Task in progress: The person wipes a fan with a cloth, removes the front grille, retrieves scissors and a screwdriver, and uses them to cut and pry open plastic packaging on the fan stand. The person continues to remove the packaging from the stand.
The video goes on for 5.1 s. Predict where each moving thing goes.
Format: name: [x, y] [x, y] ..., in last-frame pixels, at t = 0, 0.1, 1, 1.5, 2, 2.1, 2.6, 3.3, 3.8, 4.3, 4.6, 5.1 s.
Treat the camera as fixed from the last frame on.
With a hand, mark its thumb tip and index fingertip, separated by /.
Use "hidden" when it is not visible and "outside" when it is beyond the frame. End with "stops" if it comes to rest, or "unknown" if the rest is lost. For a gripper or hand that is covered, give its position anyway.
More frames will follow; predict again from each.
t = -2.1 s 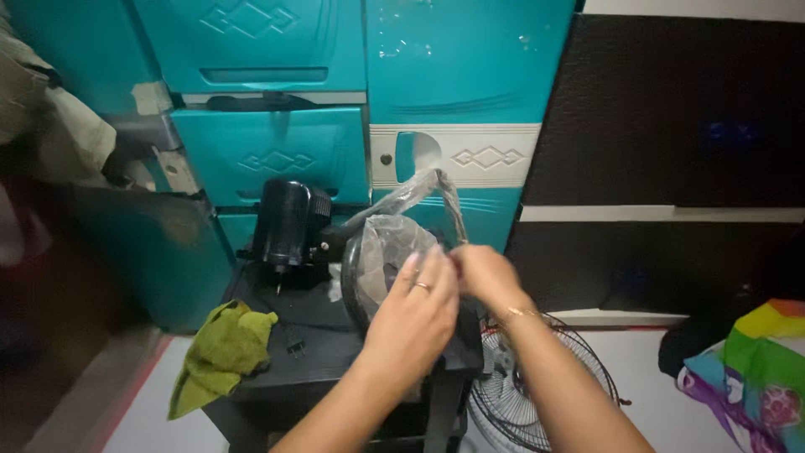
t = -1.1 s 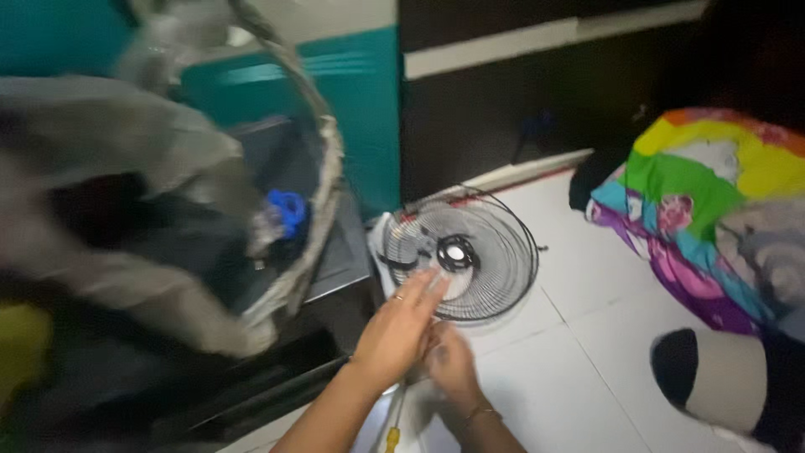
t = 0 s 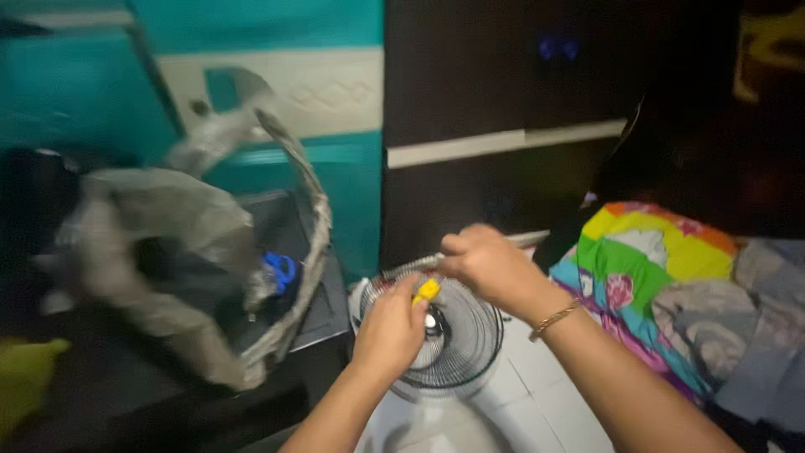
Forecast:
yellow-handled screwdriver: [426, 292] [417, 270] [369, 249] [407, 225] [375, 274] [390, 264] [400, 310] [347, 300] [241, 305] [223, 303] [245, 293] [234, 306]
black fan stand with motor: [138, 239] [138, 239] [170, 257] [181, 264] [166, 263] [163, 258] [181, 264] [171, 274] [165, 284] [164, 283] [157, 286] [158, 288]
clear plastic wrapping: [201, 239] [201, 239] [260, 278] [272, 296] [177, 319] [189, 309] [200, 313] [209, 319] [251, 302] [250, 310] stops
small black rubber foot: hidden hidden hidden [180, 266] [33, 286] [58, 273] [76, 267] [62, 297] [73, 304] [53, 304] stops
left hand: [421, 303]/[413, 279] [410, 285]/[406, 272] [167, 277]/[158, 212] [167, 275]/[157, 248] [3, 294]/[37, 266] [25, 286]/[54, 262] [53, 269]/[82, 248] [27, 313]/[26, 261] [35, 324]/[62, 289] [65, 320]/[44, 281] stops
right hand: [452, 278]/[447, 274] [443, 245]/[429, 229] [379, 263]/[370, 230] [386, 244]/[408, 254] [353, 296]/[376, 297] [367, 292]/[388, 294] [370, 337]/[379, 339] [360, 357]/[362, 326] [214, 360]/[230, 319] [190, 349]/[220, 293] [234, 332]/[259, 297] [204, 354]/[229, 311]

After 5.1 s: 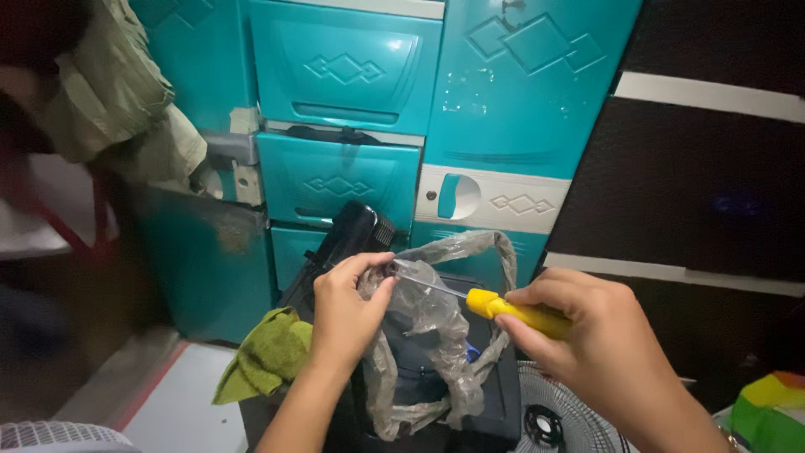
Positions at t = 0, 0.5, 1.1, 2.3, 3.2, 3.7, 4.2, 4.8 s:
yellow-handled screwdriver: [483, 303] [485, 302] [482, 285] [481, 295] [489, 286] [495, 283] [500, 284] [490, 301]
right hand: [501, 322]/[506, 304] [503, 322]/[510, 303] [507, 309]/[504, 290] [512, 323]/[501, 286] [535, 322]/[517, 282] [531, 307]/[526, 298] [561, 269]/[560, 298] [541, 350]/[524, 315]

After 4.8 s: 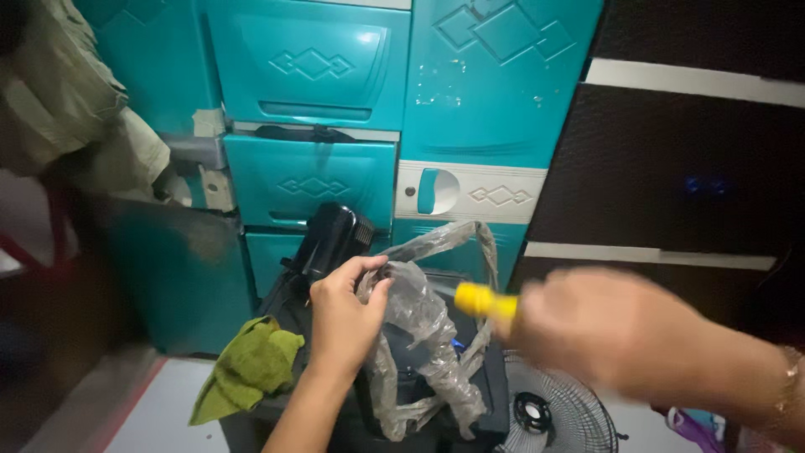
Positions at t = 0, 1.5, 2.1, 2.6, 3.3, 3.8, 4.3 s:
yellow-handled screwdriver: [474, 298] [483, 268] [487, 265] [489, 279] [488, 284] [498, 282] [517, 328]
left hand: [388, 281]/[383, 258] [389, 276]/[383, 259] [390, 276]/[384, 258] [388, 271]/[358, 224] [390, 275]/[386, 263] [382, 279]/[387, 266] [384, 287]/[384, 278]
right hand: [528, 344]/[508, 310] [532, 280]/[530, 208] [548, 260]/[556, 194] [541, 288]/[545, 233] [535, 289]/[553, 236] [552, 295]/[560, 237] [549, 337]/[560, 326]

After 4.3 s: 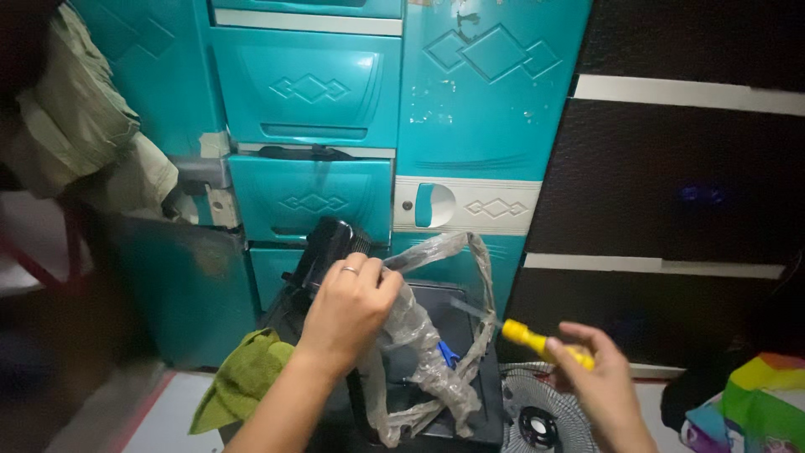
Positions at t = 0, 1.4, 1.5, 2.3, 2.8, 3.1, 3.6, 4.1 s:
yellow-handled screwdriver: [518, 333] [419, 255] [424, 252] [461, 255] [447, 232] [466, 215] [500, 269] [521, 405]
clear plastic wrapping: [418, 330] [428, 308] [430, 310] [445, 306] [440, 303] [466, 300] [469, 313] [433, 324]
small black rubber foot: hidden [434, 261] [435, 258] [368, 344] [336, 385] hidden hidden hidden
left hand: [383, 293]/[382, 284] [430, 276]/[432, 252] [429, 267]/[432, 249] [334, 358]/[337, 353] [332, 278]/[328, 282] [447, 312]/[415, 273] [412, 349]/[419, 326] [375, 429]/[369, 418]
right hand: [549, 342]/[562, 331] [450, 266]/[438, 267] [451, 263]/[441, 266] [477, 282]/[474, 280] [469, 261]/[465, 260] [492, 249]/[487, 248] [502, 307]/[505, 299] [575, 425]/[565, 397]

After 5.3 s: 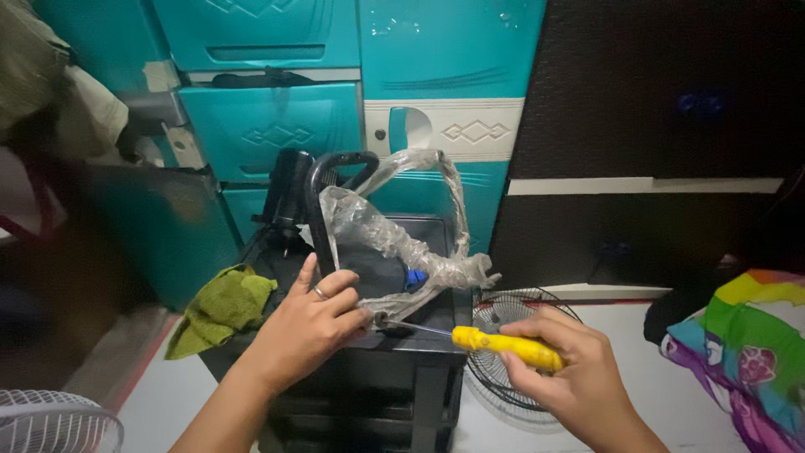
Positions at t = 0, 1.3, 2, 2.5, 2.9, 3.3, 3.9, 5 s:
yellow-handled screwdriver: [469, 337] [460, 330] [450, 338] [457, 338] [455, 341] [458, 321] [463, 321] [469, 312]
left hand: [360, 336]/[366, 315] [366, 336]/[367, 305] [370, 333]/[359, 324] [371, 329]/[359, 321] [372, 331]/[362, 325] [374, 328]/[360, 322] stops
right hand: [503, 357]/[504, 331] [486, 335]/[499, 329] [462, 356]/[473, 341] [485, 345]/[480, 310] [469, 364]/[496, 366] [482, 331]/[486, 309] [500, 352]/[476, 321] [510, 312]/[497, 291]

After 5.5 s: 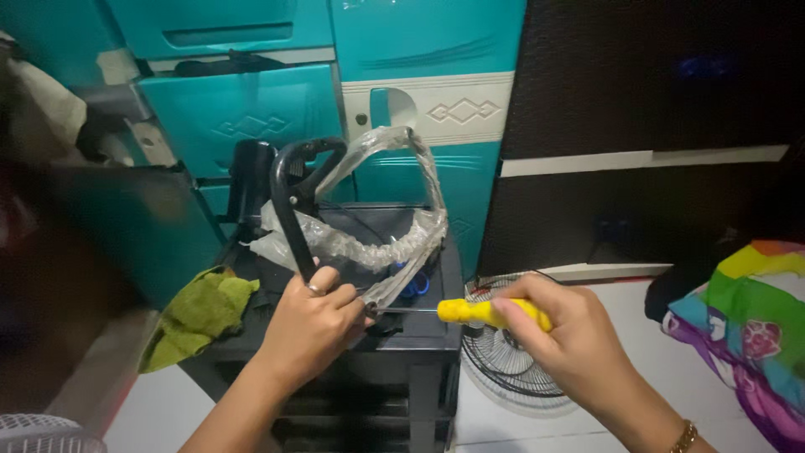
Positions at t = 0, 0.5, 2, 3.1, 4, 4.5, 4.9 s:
yellow-handled screwdriver: [454, 311] [455, 311] [463, 309] [462, 321] [499, 293] [487, 283] [451, 267]
black fan stand with motor: [299, 201] [297, 204] [297, 204] [306, 209] [302, 216] [301, 215] [294, 224]
small black rubber foot: [371, 310] [371, 312] [373, 313] [379, 322] hidden hidden [276, 264]
left hand: [364, 325]/[351, 318] [364, 327]/[352, 321] [365, 322]/[355, 315] [375, 335]/[370, 317] [382, 333]/[378, 317] [386, 320]/[377, 295] [286, 280]/[261, 262]
right hand: [501, 311]/[500, 309] [501, 299]/[507, 309] [511, 292]/[513, 260] [500, 306]/[506, 274] [547, 275]/[538, 278] [535, 269]/[525, 272] [500, 256]/[485, 262]

